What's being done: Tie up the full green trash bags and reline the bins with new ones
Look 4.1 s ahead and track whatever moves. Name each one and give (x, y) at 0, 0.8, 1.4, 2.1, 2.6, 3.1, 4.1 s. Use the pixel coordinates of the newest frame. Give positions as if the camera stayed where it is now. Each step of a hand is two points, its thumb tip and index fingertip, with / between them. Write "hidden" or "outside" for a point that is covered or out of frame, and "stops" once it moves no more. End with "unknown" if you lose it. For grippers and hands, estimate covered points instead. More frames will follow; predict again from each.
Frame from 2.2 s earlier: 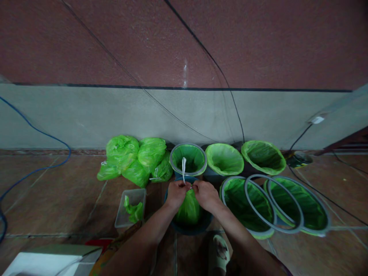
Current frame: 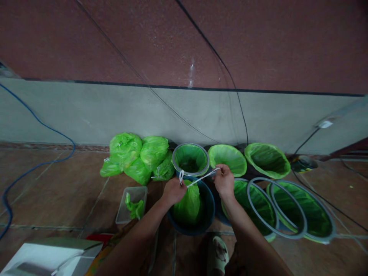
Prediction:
left hand: (183, 186)/(185, 189) (190, 177)/(189, 182) (199, 184)/(197, 186) (193, 183)/(190, 181) (190, 179)/(197, 176) (188, 182)/(196, 174) (190, 183)/(191, 182)
right hand: (215, 168)/(214, 168) (214, 170)/(214, 169) (199, 176)/(195, 165) (194, 188)/(194, 191) (194, 180)/(190, 181) (190, 180)/(188, 182) (195, 190)/(192, 192)

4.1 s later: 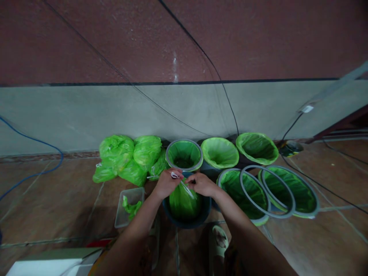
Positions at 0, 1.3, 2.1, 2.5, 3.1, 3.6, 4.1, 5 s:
left hand: (183, 179)/(184, 178) (181, 174)/(185, 169) (177, 183)/(182, 176) (181, 189)/(185, 186) (186, 189)/(188, 191) (183, 184)/(186, 187) (180, 175)/(181, 180) unknown
right hand: (189, 186)/(186, 188) (182, 172)/(181, 175) (183, 173)/(181, 174) (197, 162)/(196, 155) (189, 188)/(185, 186) (189, 186)/(187, 188) (197, 168)/(197, 170) (184, 174)/(186, 183)

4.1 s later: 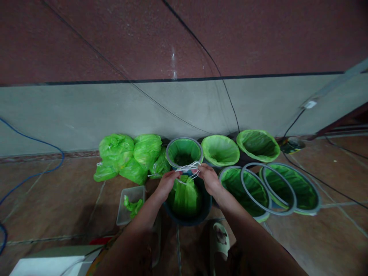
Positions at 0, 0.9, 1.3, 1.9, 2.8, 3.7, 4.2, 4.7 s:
right hand: (196, 166)/(197, 168) (184, 172)/(186, 181) (195, 172)/(196, 182) (184, 179)/(186, 186) (195, 178)/(197, 180) (191, 168)/(193, 174) (192, 189)/(195, 196) (191, 182)/(183, 176)

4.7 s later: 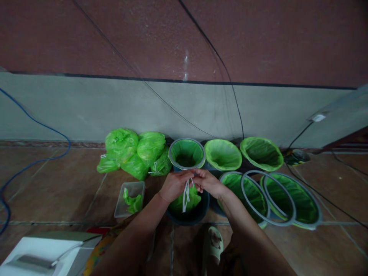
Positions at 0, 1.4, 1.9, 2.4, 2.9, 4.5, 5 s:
right hand: (192, 181)/(185, 175) (190, 177)/(182, 175) (192, 171)/(192, 164) (191, 179)/(190, 181) (190, 181)/(185, 178) (194, 189)/(189, 177) (191, 181)/(190, 185)

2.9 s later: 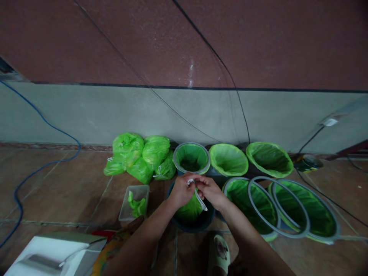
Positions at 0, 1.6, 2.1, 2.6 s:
full green drawstring trash bag: (189, 206) (190, 203) (190, 199) (188, 200)
left hand: (192, 184)/(203, 179) (195, 177)/(196, 172) unknown
right hand: (196, 187)/(190, 183) (200, 194)/(194, 182) (197, 186)/(195, 191) (193, 190)/(199, 165)

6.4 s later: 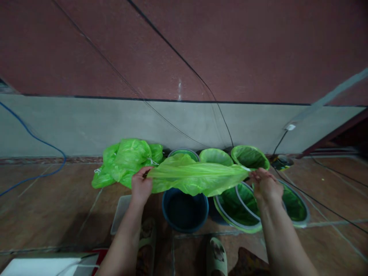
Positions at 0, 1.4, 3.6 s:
crumpled empty green bag: (195, 176) (199, 188) (185, 196)
left hand: (154, 174)/(155, 168) (166, 175)/(167, 180) (196, 194)/(193, 191)

